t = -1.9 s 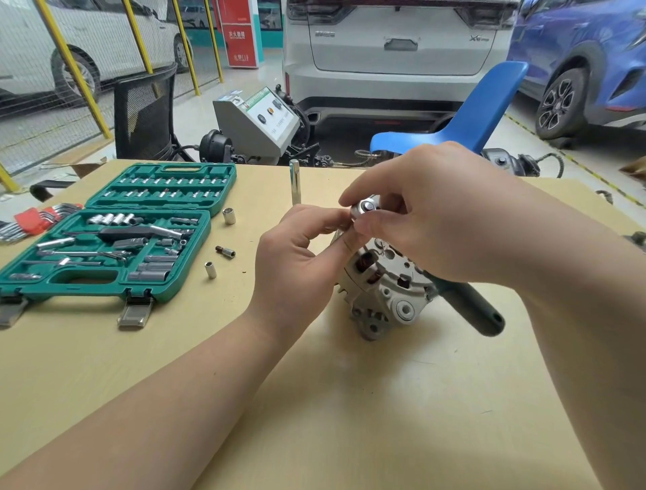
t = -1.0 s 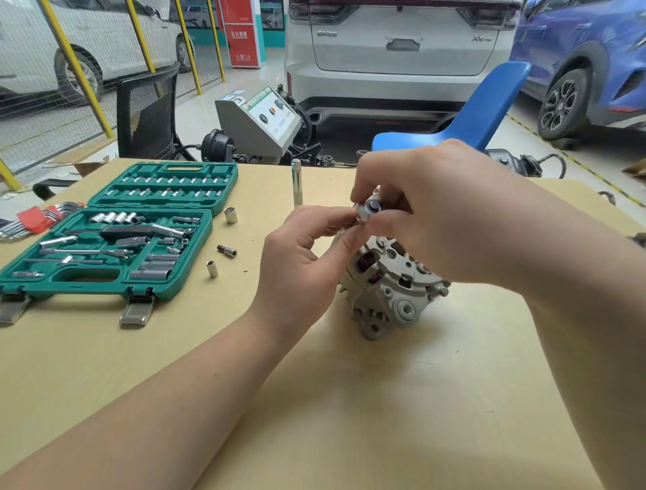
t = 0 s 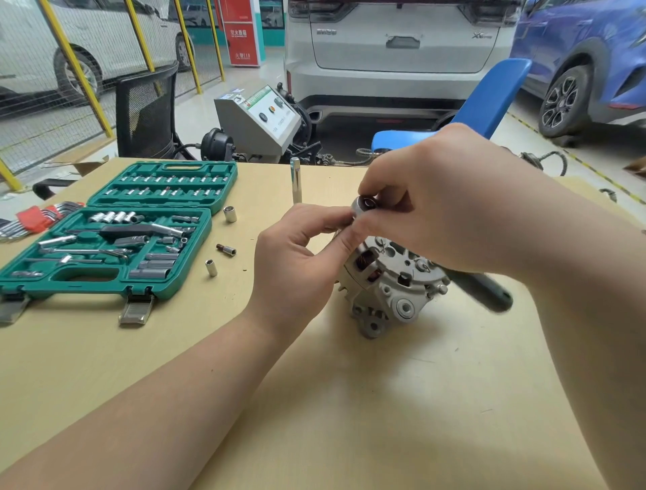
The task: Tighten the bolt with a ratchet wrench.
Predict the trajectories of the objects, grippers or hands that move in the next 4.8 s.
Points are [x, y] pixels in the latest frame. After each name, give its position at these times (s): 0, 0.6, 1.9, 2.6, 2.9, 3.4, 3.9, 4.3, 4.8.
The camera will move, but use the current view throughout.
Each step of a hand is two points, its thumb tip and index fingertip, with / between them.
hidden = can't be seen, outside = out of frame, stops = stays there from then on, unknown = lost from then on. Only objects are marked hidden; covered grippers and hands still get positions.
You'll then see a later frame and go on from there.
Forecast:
ratchet wrench with dark green handle: [429, 258] [412, 275] [404, 278] [421, 239] [419, 252] [398, 276] [404, 268] [384, 214] [386, 211]
left hand: [358, 219]/[354, 212] [354, 219]/[355, 213] [350, 226]/[350, 212] [353, 219]/[346, 210] [350, 224]/[346, 210] [352, 225]/[349, 208] [347, 222]/[344, 213] stops
right hand: [354, 209]/[359, 205] [340, 211]/[367, 207] [352, 218]/[341, 211] [361, 195]/[336, 185] [351, 224]/[335, 191] [338, 222]/[353, 212] [337, 213]/[357, 210] [352, 205]/[326, 191] [348, 213]/[337, 201]

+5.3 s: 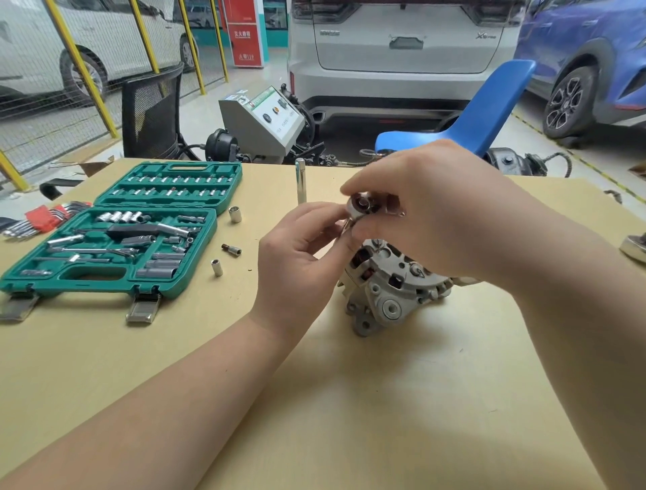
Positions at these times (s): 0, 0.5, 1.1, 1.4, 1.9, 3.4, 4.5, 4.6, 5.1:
ratchet wrench with dark green handle: [394, 213] [393, 208] [397, 279] [389, 203] [388, 217] [387, 209] [410, 269] [394, 277] [416, 255]
right hand: [350, 221]/[336, 191] [351, 228]/[354, 205] [333, 228]/[356, 210] [349, 225]/[335, 209] [343, 224]/[349, 208] [356, 215]/[340, 199] [338, 217]/[355, 207] [334, 220]/[362, 213] [339, 220]/[352, 209]

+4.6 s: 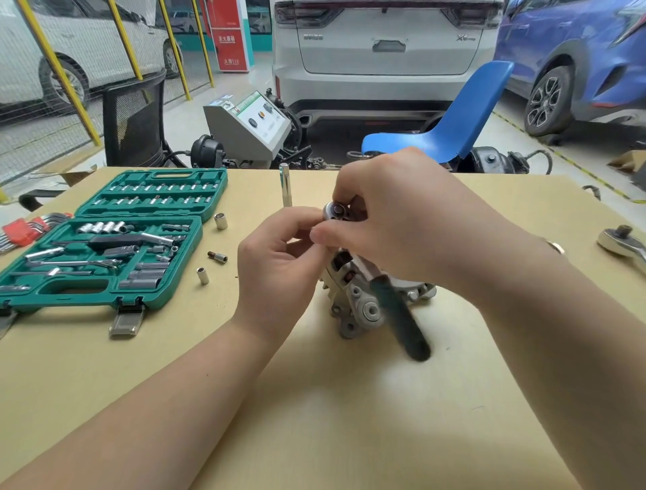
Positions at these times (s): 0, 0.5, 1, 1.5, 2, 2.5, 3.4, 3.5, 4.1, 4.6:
ratchet wrench with dark green handle: [376, 279] [398, 257] [361, 223] [359, 216] [364, 208] [363, 210] [361, 215] [388, 274] [360, 217] [355, 220]
right hand: [315, 225]/[343, 217] [320, 224]/[333, 213] [321, 229]/[329, 203] [326, 227]/[332, 209] [332, 226]/[323, 209] [329, 227]/[321, 209] [328, 221]/[326, 215] [316, 222]/[337, 222] [323, 227]/[313, 190] [319, 222]/[337, 210]

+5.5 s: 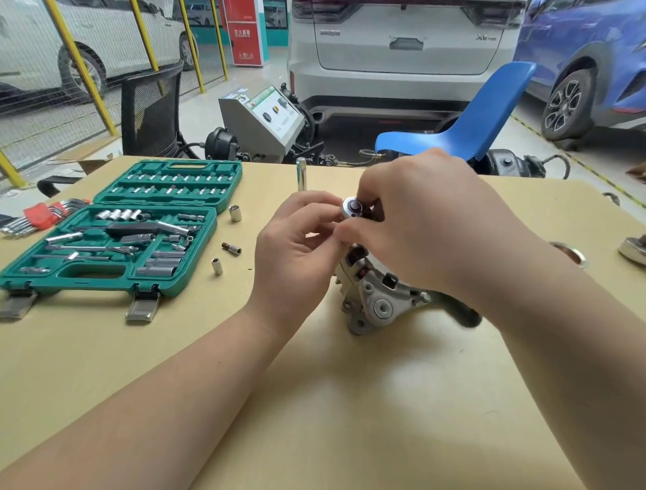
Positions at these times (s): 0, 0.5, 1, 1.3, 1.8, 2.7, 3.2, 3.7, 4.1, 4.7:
ratchet wrench with dark green handle: [414, 269] [377, 219] [384, 214] [409, 272] [412, 269] [377, 217] [381, 213] [384, 211] [384, 206] [411, 267]
right hand: [336, 218]/[368, 213] [343, 217]/[363, 208] [347, 216]/[357, 209] [335, 218]/[369, 215] [334, 216]/[367, 215] [339, 217]/[362, 213] [348, 218]/[352, 211] [348, 220]/[349, 211] [350, 216]/[349, 212] [337, 215]/[364, 215]

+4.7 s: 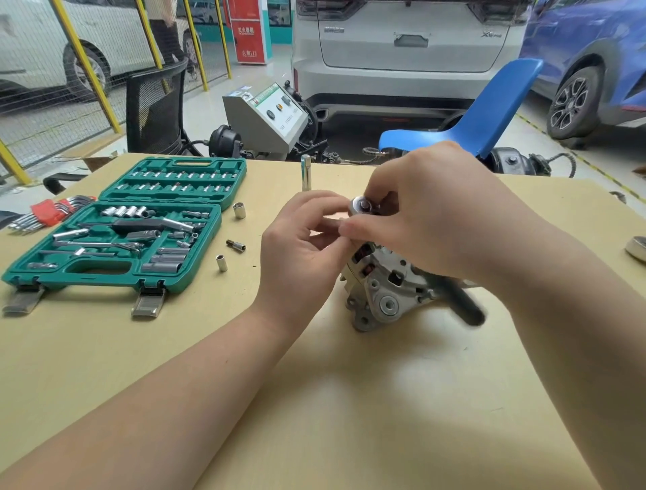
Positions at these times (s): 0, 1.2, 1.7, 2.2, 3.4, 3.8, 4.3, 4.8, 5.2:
ratchet wrench with dark green handle: [417, 265] [384, 205] [288, 190] [309, 158] [287, 222] [284, 200] [294, 174] [292, 181] [285, 190]
left hand: [357, 224]/[353, 215] [352, 220]/[354, 220] [342, 220]/[351, 233] [359, 223]/[359, 218] [347, 224]/[355, 220] [347, 225]/[356, 222] [346, 228]/[355, 223] [346, 226]/[360, 221] [343, 224]/[357, 228]
right hand: [343, 212]/[369, 212] [346, 213]/[332, 190] [334, 209]/[322, 184] [346, 199]/[367, 197] [338, 221]/[338, 210] [335, 215]/[348, 206] [331, 207]/[357, 200] [332, 205]/[358, 197] [330, 213]/[354, 198]

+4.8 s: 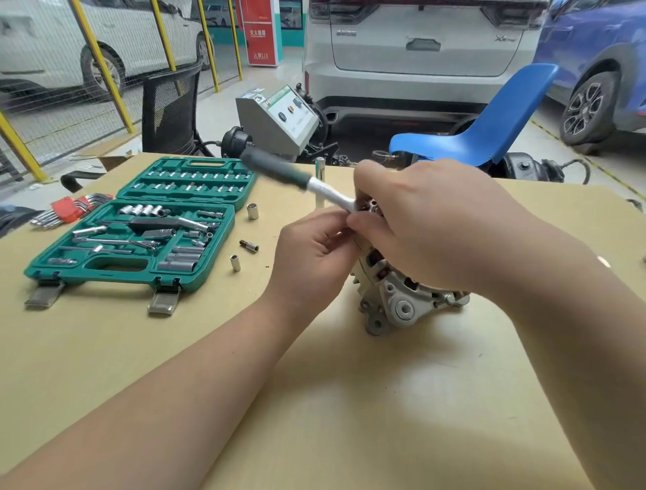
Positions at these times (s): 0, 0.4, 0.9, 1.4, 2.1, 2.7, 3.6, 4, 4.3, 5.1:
ratchet wrench with dark green handle: [312, 184] [305, 193] [321, 171] [313, 186] [330, 168] [362, 159] [304, 221] [303, 213] [331, 164] [343, 163]
right hand: [351, 208]/[377, 201] [348, 216]/[374, 201] [353, 203]/[383, 197] [356, 209]/[375, 208] [350, 210]/[382, 206] [372, 196]/[399, 215] [353, 226]/[362, 213] [351, 226]/[368, 211] [351, 206]/[384, 201] [352, 203]/[389, 202]

